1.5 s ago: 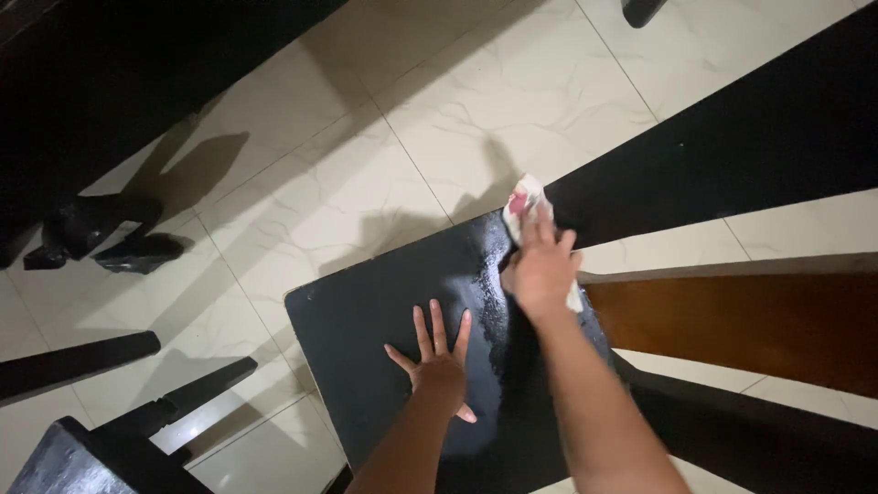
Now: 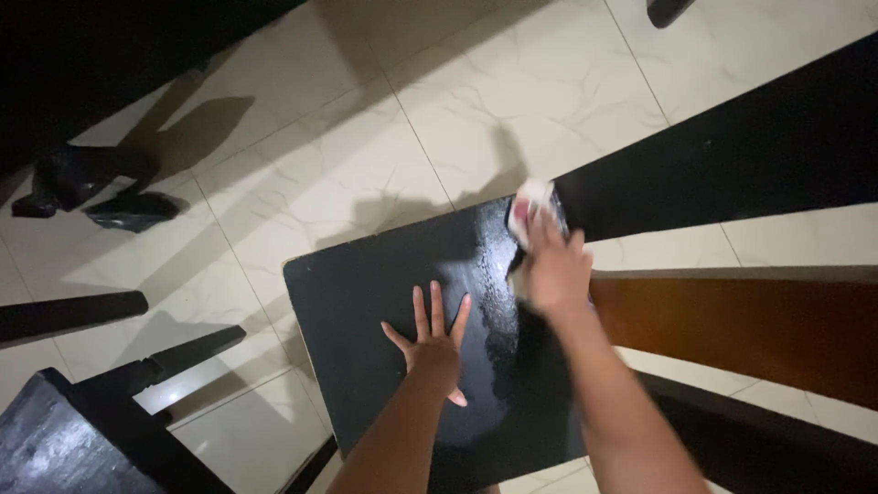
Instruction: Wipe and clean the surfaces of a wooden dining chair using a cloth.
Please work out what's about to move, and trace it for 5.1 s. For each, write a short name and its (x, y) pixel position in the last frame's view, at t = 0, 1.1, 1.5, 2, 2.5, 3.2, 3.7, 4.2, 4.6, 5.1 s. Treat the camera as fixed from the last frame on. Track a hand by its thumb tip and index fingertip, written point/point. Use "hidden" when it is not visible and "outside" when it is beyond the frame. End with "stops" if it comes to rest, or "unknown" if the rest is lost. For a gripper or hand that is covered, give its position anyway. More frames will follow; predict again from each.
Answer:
white cloth with pink patch: (534, 228) (498, 267) (504, 232) (496, 264) (500, 264) (505, 266) (494, 265) (496, 284) (500, 304) (532, 272)
left hand: (465, 406)/(466, 295) (464, 408)/(468, 297) (464, 410)/(469, 298) (463, 408)/(467, 295) (464, 402)/(469, 292) (462, 406)/(466, 293) (458, 397)/(455, 294) (448, 376)/(453, 280) (416, 322)/(467, 226) (403, 327)/(455, 231)
right hand: (528, 271)/(531, 219) (502, 304)/(501, 252) (494, 286)/(503, 223) (488, 314)/(495, 255) (486, 315)/(497, 249) (482, 298)/(505, 243) (463, 294)/(492, 237) (464, 299)/(494, 263) (479, 320)/(506, 283) (501, 285)/(544, 252)

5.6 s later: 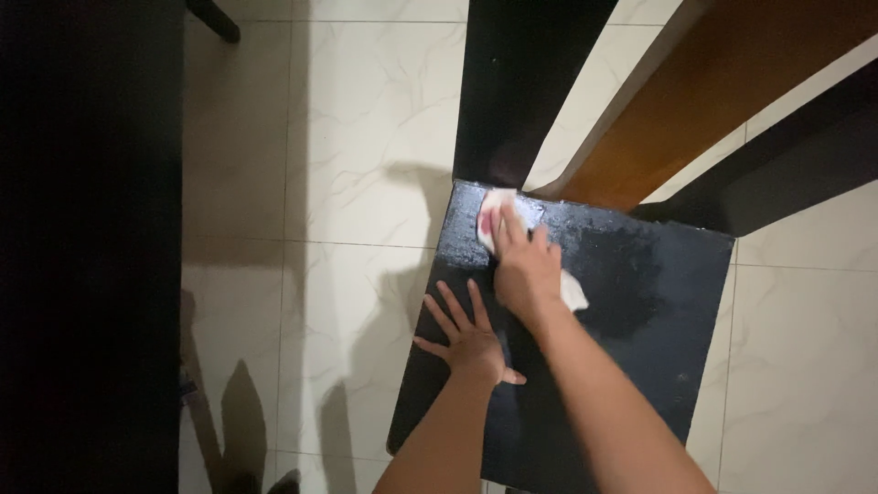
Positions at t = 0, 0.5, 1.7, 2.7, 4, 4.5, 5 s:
white cloth with pink patch: (509, 235) (518, 232) (554, 230) (585, 240) (613, 258) (677, 249) (674, 243)
left hand: (525, 384)/(465, 284) (527, 381)/(468, 281) (521, 379)/(468, 276) (521, 378)/(464, 276) (537, 352)/(466, 271) (535, 306)/(508, 264) (532, 306)/(506, 261)
right hand: (504, 270)/(495, 217) (522, 268)/(504, 215) (544, 264)/(548, 202) (565, 274)/(585, 217) (603, 288)/(614, 246) (650, 276)/(675, 239) (653, 275)/(663, 237)

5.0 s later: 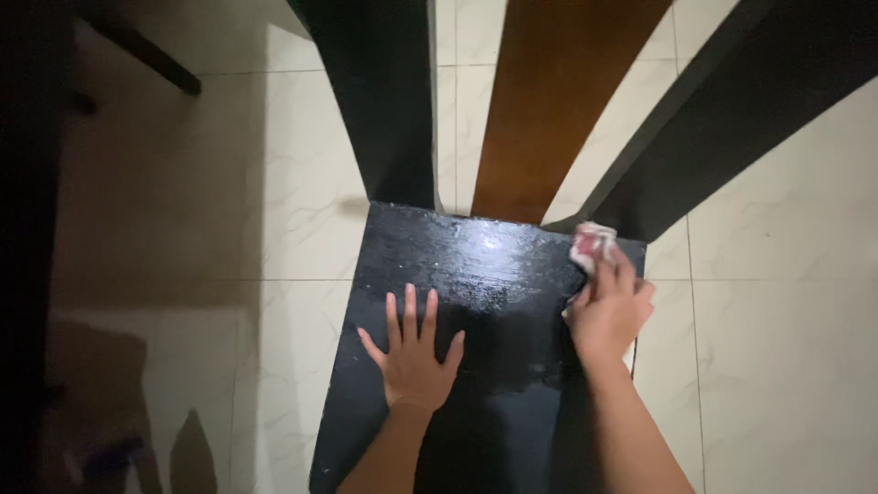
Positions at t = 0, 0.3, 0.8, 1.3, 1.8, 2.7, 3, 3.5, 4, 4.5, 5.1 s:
white cloth with pink patch: (593, 263) (555, 285) (525, 275) (533, 286) (500, 278) (623, 256) (590, 252) (532, 379) (571, 397) (593, 382) (479, 434)
left hand: (460, 336)/(432, 292) (462, 336)/(433, 293) (462, 338)/(434, 293) (463, 331)/(436, 288) (463, 332)/(434, 289) (467, 329)/(441, 286) (466, 330)/(439, 286) (464, 329)/(437, 287) (488, 372)/(475, 310) (483, 387)/(485, 317) (457, 355)/(471, 326)
right hand: (578, 296)/(581, 259) (565, 319)/(565, 278) (543, 302)/(536, 274) (533, 316)/(529, 290) (506, 300)/(509, 272) (615, 268)/(620, 248) (591, 281)/(583, 247) (538, 414)/(539, 381) (572, 436)/(574, 391) (593, 417)/(590, 380) (467, 439)/(462, 415)

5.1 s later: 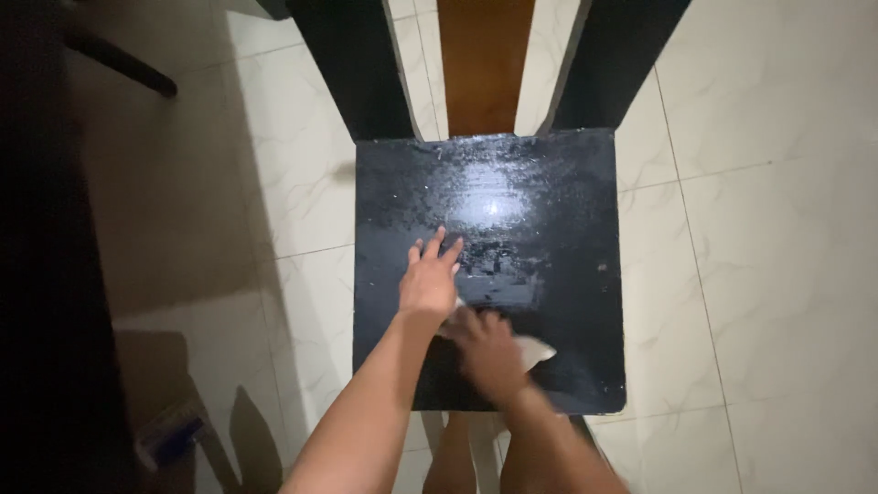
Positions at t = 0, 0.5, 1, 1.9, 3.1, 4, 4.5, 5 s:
white cloth with pink patch: (487, 336) (485, 298) (479, 264) (433, 346) (371, 198) (440, 294) (473, 247) (533, 260)
left hand: (453, 268)/(462, 241) (446, 290)/(452, 245) (421, 275)/(430, 238) (382, 258)/(377, 240) (398, 265)/(374, 226) (407, 250)/(391, 237) (424, 330)/(420, 222) (420, 282)/(425, 220)
right hand: (477, 343)/(469, 323) (492, 324)/(489, 301) (481, 300)/(465, 258) (416, 371)/(397, 359) (391, 211)/(358, 192) (446, 315)/(434, 285) (473, 286)/(474, 252) (523, 299)/(526, 263)

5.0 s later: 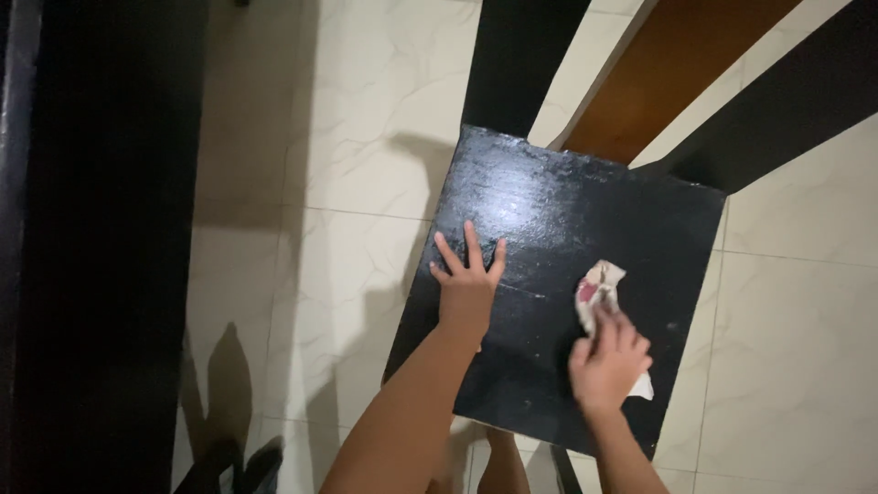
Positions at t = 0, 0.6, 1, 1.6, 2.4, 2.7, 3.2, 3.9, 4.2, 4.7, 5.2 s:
white cloth with pink patch: (602, 307) (583, 307) (513, 378) (523, 422) (530, 322) (622, 291) (522, 282) (542, 216) (603, 262) (518, 201) (677, 221)
left hand: (476, 294)/(503, 237) (477, 327)/(504, 241) (481, 278)/(503, 245) (476, 283)/(500, 244) (475, 285)/(498, 238) (474, 287)/(499, 238) (481, 276)/(499, 236) (479, 274)/(499, 237) (474, 278)/(492, 232) (479, 281)/(492, 235) (473, 288)/(493, 231)
right hand: (580, 343)/(595, 309) (555, 333)/(571, 305) (502, 407)/(487, 378) (539, 457)/(517, 437) (527, 343)/(530, 308) (613, 315)/(620, 284) (515, 312)/(519, 283) (541, 256)/(537, 214) (604, 303)/(603, 261) (513, 225)/(502, 191) (647, 259)/(658, 216)

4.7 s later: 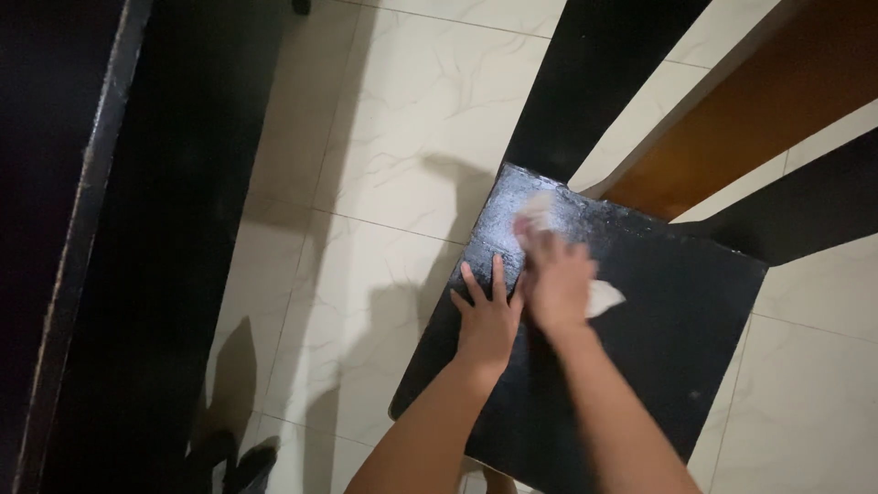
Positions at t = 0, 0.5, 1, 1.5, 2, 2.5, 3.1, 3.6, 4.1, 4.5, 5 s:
white cloth with pink patch: (551, 244) (716, 286) (544, 332) (702, 322) (563, 300) (611, 359) (592, 404) (600, 417) (621, 403) (680, 397) (641, 413)
left hand: (502, 319)/(520, 274) (495, 325)/(523, 271) (510, 319)/(525, 274) (492, 327)/(528, 273) (499, 318)/(526, 275) (497, 322)/(526, 275) (499, 321)/(526, 276) (500, 323)/(527, 273) (505, 319)/(531, 271) (527, 387)/(563, 290) (519, 385)/(563, 290)
right hand: (544, 268)/(537, 233) (679, 319)/(695, 278) (532, 353)/(530, 312) (677, 348)/(695, 311) (566, 323)/(561, 282) (592, 380)/(617, 348) (582, 376)/(584, 364) (575, 389)/(585, 367) (602, 388)/(596, 360) (696, 363)/(701, 356) (657, 386)/(654, 380)

